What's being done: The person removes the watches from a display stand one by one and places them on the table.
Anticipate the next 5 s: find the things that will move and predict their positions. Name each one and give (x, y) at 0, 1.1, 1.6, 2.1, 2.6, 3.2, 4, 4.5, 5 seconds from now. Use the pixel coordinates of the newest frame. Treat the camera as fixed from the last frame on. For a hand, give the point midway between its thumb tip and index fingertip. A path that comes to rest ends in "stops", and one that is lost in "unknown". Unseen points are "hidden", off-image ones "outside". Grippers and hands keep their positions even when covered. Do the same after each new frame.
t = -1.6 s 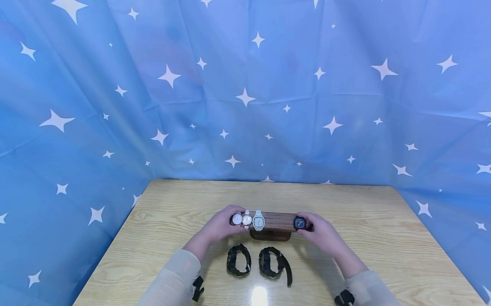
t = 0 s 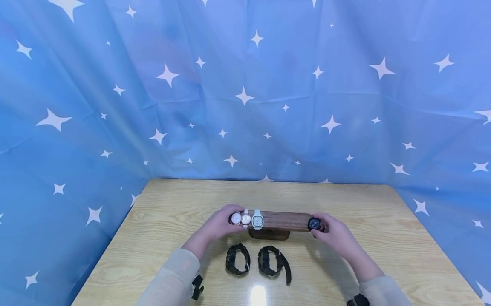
slim black square-faced watch: (315, 224) (313, 236) (305, 248) (302, 257) (300, 260) (299, 262) (307, 265) stops
right hand: (319, 223) (317, 236) (310, 249) (305, 258) (302, 261) (301, 264) (303, 254) (306, 241) (307, 235)

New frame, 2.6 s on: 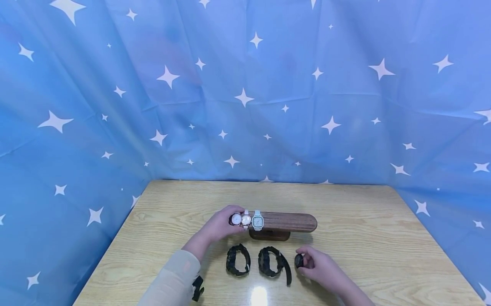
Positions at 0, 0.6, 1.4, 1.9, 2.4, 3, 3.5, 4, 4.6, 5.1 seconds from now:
right hand: (302, 262) (301, 265) (303, 255) (306, 242) (307, 236) (306, 227) (305, 223) (301, 222) (296, 217) (294, 220)

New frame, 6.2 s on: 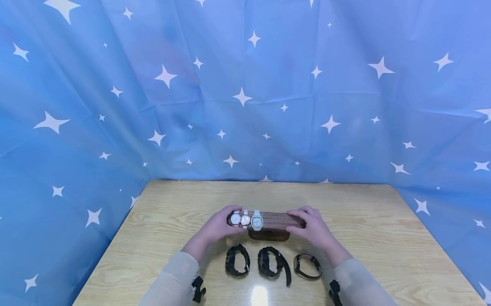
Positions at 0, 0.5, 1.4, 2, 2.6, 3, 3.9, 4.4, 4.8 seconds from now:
round white-faced watch with pale strap: (236, 219) (234, 219) (230, 218) (225, 218) (222, 225) (218, 235) (214, 247) (214, 251) (214, 252)
left hand: (249, 219) (248, 219) (242, 218) (237, 219) (234, 228) (229, 236) (219, 247) (218, 253) (217, 254)

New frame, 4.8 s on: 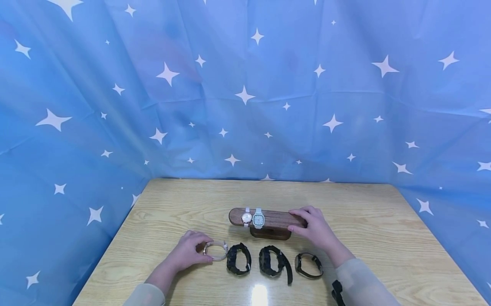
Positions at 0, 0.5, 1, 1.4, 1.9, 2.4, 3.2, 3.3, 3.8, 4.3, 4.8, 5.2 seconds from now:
round rose-gold watch with white strap: (247, 218) (247, 218) (247, 218) (247, 218) (247, 218) (247, 219) (239, 218) (239, 218) (239, 217) (235, 216) (229, 216) (227, 219)
left hand: (219, 253) (220, 244) (230, 230) (241, 219) (250, 219) (257, 221) (249, 220) (248, 220) (248, 218) (244, 217) (239, 218) (237, 220)

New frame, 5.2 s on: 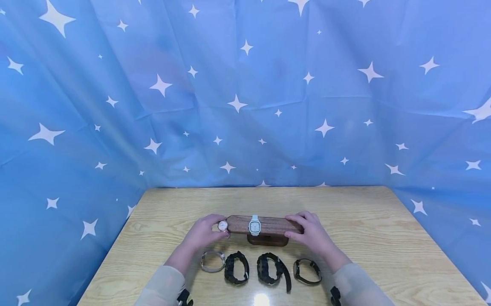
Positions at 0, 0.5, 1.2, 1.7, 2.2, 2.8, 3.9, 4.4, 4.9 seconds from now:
round rose-gold watch with white strap: (223, 226) (217, 230) (205, 235) (200, 241) (195, 248) (193, 252) (191, 253) stops
left hand: (233, 227) (227, 228) (215, 233) (209, 237) (201, 244) (196, 253) (194, 252) (201, 240) (215, 231)

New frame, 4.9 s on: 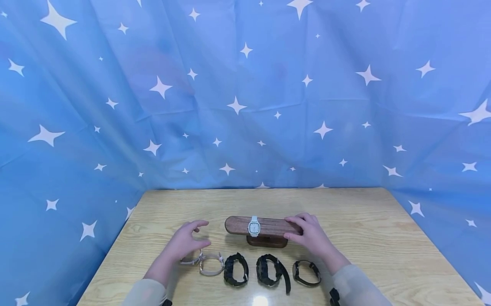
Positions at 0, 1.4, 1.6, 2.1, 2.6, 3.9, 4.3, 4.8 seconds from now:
left hand: (215, 232) (240, 226) (244, 226) (255, 228) (261, 229) (260, 228) (258, 227) (254, 227)

